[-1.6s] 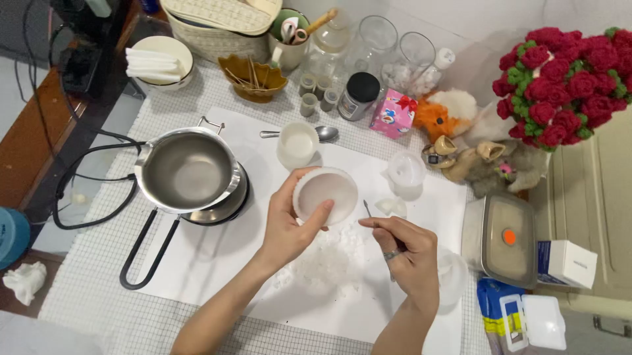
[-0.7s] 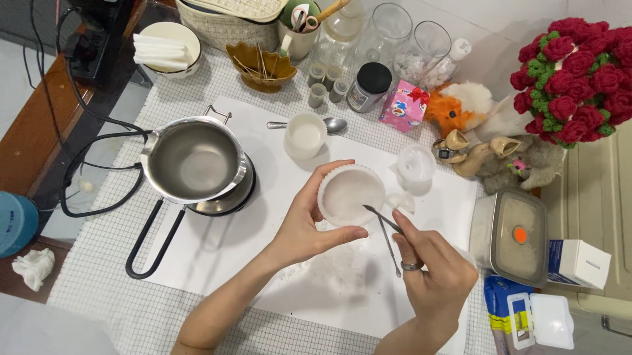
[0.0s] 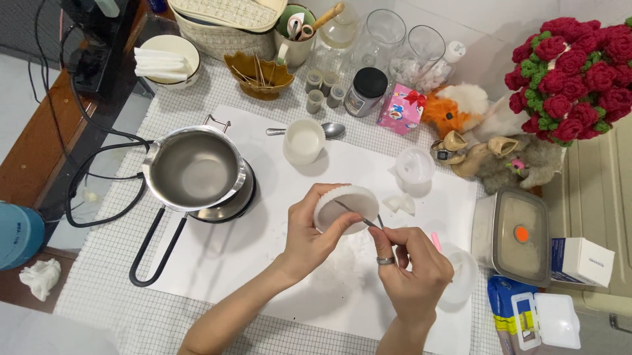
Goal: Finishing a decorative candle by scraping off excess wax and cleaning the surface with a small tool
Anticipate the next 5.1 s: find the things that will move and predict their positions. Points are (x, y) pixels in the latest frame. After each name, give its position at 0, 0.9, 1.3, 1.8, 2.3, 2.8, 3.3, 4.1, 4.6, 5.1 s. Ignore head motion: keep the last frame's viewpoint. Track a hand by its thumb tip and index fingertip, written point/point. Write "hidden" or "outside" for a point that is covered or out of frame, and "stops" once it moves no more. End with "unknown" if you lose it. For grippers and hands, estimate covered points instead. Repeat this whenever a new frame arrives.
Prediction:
white ribbed wax candle cup: (347, 209) (330, 198) (323, 194) (352, 197) (327, 202) (335, 202) (327, 202) (329, 197) (327, 197) (335, 202)
thin metal scraping tool: (367, 222) (354, 209) (333, 217) (375, 199) (333, 213) (360, 205) (352, 205) (361, 197) (341, 207) (359, 201)
left hand: (358, 214)/(347, 192) (300, 181)/(333, 171) (296, 172)/(326, 171) (363, 234)/(357, 164) (297, 168)/(346, 179) (309, 173)/(347, 183) (306, 166)/(339, 188) (319, 172)/(340, 177) (304, 164)/(343, 174) (318, 171)/(349, 181)
right hand: (377, 228)/(385, 242) (360, 214)/(366, 228) (339, 217)/(353, 243) (382, 203)/(387, 219) (338, 218)/(348, 232) (364, 207)/(373, 227) (359, 208)/(369, 222) (364, 200)/(375, 211) (344, 211)/(353, 224) (365, 204)/(373, 216)

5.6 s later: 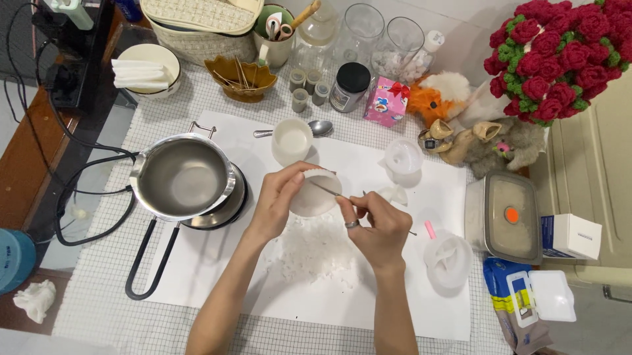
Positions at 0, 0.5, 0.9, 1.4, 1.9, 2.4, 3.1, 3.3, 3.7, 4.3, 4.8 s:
white ribbed wax candle cup: (315, 193) (313, 195) (324, 191) (313, 192) (301, 189) (321, 193) (328, 192) (316, 191) (331, 203) (324, 197) (321, 195)
thin metal scraping tool: (336, 195) (320, 207) (357, 192) (324, 209) (311, 210) (329, 202) (338, 197) (320, 211) (350, 198) (353, 196) (322, 212)
left hand: (300, 169)/(327, 174) (283, 165)/(323, 174) (312, 175)/(333, 167) (283, 166)/(316, 171) (267, 161)/(306, 169) (296, 166)/(325, 169) (290, 175)/(332, 164) (274, 168)/(334, 168) (302, 170)/(347, 179) (307, 174)/(331, 174) (285, 170)/(326, 173)
right hand: (342, 198)/(352, 205) (324, 211)/(335, 220) (360, 194)/(372, 206) (328, 213)/(343, 226) (317, 214)/(333, 229) (332, 206)/(347, 223) (341, 201)/(354, 216) (324, 214)/(342, 230) (356, 202)/(370, 217) (358, 199)/(373, 213) (327, 215)/(341, 233)

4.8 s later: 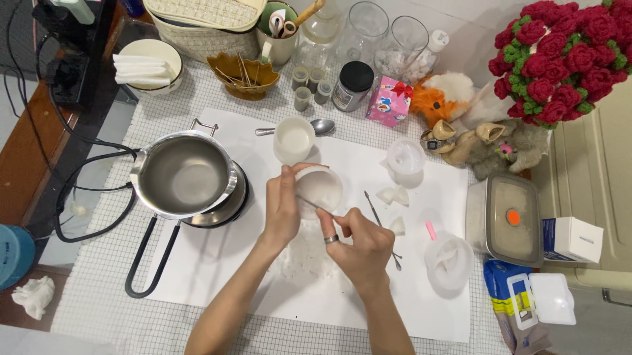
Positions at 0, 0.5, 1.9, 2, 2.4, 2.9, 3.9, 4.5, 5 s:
white ribbed wax candle cup: (319, 192) (335, 194) (321, 199) (321, 200) (312, 196) (330, 189) (311, 193) (308, 188) (313, 196)
thin metal scraping tool: (320, 209) (359, 192) (350, 195) (347, 198) (325, 202) (358, 186) (335, 194) (313, 211) (325, 204)
left hand: (282, 166)/(324, 170) (315, 176)/(348, 173) (310, 173)/(333, 178) (308, 169)/(333, 177) (292, 157)/(319, 172) (307, 168)/(329, 166) (294, 166)/(322, 172) (281, 157)/(323, 178) (294, 164)/(329, 179)
right hand: (324, 213)/(339, 230) (361, 195)/(377, 212) (355, 199)/(371, 215) (350, 202)/(368, 216) (328, 206)/(348, 217) (361, 188)/(377, 202) (341, 197)/(351, 203) (317, 212)/(333, 219) (330, 208)/(344, 218)

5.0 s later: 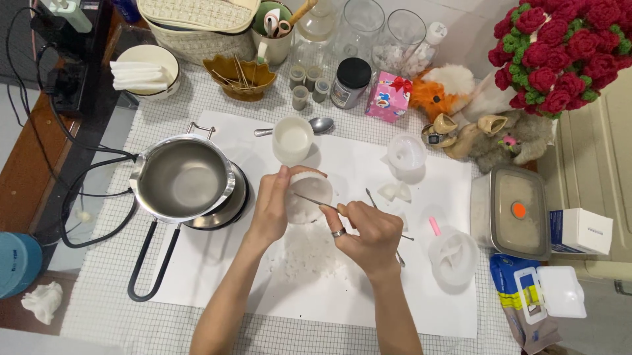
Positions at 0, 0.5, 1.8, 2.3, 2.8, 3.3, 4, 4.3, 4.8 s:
white ribbed wax candle cup: (308, 197) (324, 194) (318, 196) (316, 192) (319, 199) (321, 202) (329, 195) (338, 192) (327, 185)
thin metal scraping tool: (321, 204) (349, 189) (335, 202) (321, 212) (345, 198) (350, 194) (357, 190) (371, 187) (369, 194)
left hand: (287, 165)/(324, 179) (308, 175)/(337, 174) (302, 171)/(324, 179) (285, 165)/(324, 171) (295, 168)/(330, 177) (301, 168)/(331, 181) (333, 209)/(337, 158) (327, 218)/(323, 151) (334, 201)/(331, 172)
right hand: (327, 208)/(341, 217) (353, 193)/(365, 204) (339, 202)/(351, 201) (328, 213)/(337, 228) (350, 200)/(361, 212) (357, 197)/(365, 207) (358, 194)/(366, 204) (376, 190)/(381, 202) (372, 197)/(381, 207)

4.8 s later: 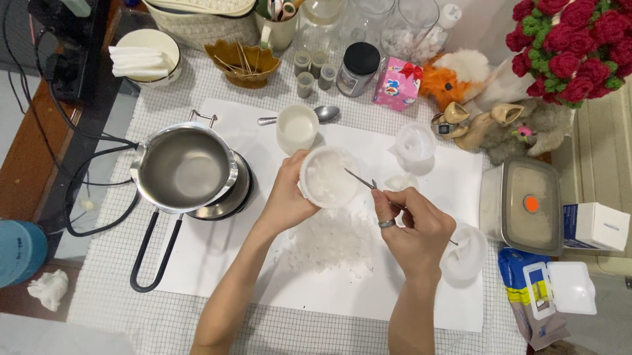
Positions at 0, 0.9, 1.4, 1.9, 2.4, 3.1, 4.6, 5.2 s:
white ribbed wax candle cup: (330, 177) (322, 207) (335, 209) (335, 213) (322, 205) (337, 204) (325, 198) (324, 198)
thin metal scraping tool: (372, 187) (344, 227) (374, 198) (360, 206) (347, 223) (360, 195) (347, 198) (340, 200)
left hand: (337, 195)/(334, 165) (335, 222)/(337, 198) (341, 260)/(352, 195) (350, 254)/(352, 206) (337, 251)/(332, 194) (324, 201)/(345, 199) (296, 187)/(333, 192) (292, 188)/(332, 196)
right hand: (375, 191)/(385, 201) (353, 226)/(370, 244) (384, 200)/(392, 214) (365, 205)/(387, 227) (346, 220)/(374, 236) (367, 191)/(381, 207) (351, 197)/(369, 211) (343, 199)/(362, 211)

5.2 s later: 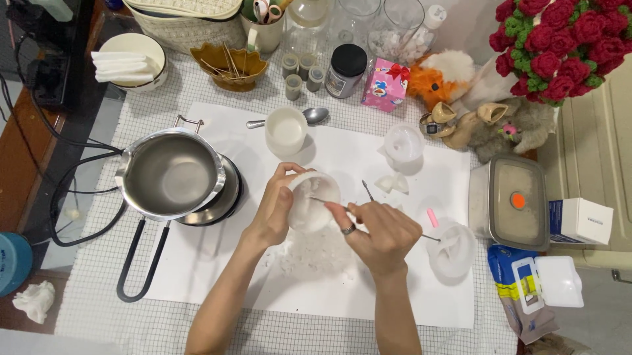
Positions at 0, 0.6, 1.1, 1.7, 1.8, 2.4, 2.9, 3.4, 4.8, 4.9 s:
white ribbed wax candle cup: (313, 201) (302, 192) (300, 195) (323, 208) (311, 200) (329, 208) (330, 211) (313, 207) (304, 203) (305, 199)
thin metal scraping tool: (329, 203) (314, 215) (313, 207) (333, 199) (318, 208) (339, 200) (355, 197) (315, 221) (312, 222) (309, 224)
left hand: (280, 193)/(321, 199) (266, 193)/(316, 176) (261, 197)/(315, 181) (295, 192)/(335, 203) (273, 185)/(327, 190) (349, 248)/(348, 200) (298, 207)/(351, 193) (277, 208)/(336, 193) (273, 205)/(316, 189) (269, 202)/(313, 193)
right hand: (332, 202)/(352, 214) (322, 211)/(341, 224) (319, 207)/(338, 221) (338, 200)/(354, 217) (322, 207)/(342, 223) (347, 196)/(360, 215) (362, 196)/(379, 211) (324, 217)/(345, 233) (318, 220)/(337, 237) (317, 221)/(338, 236)

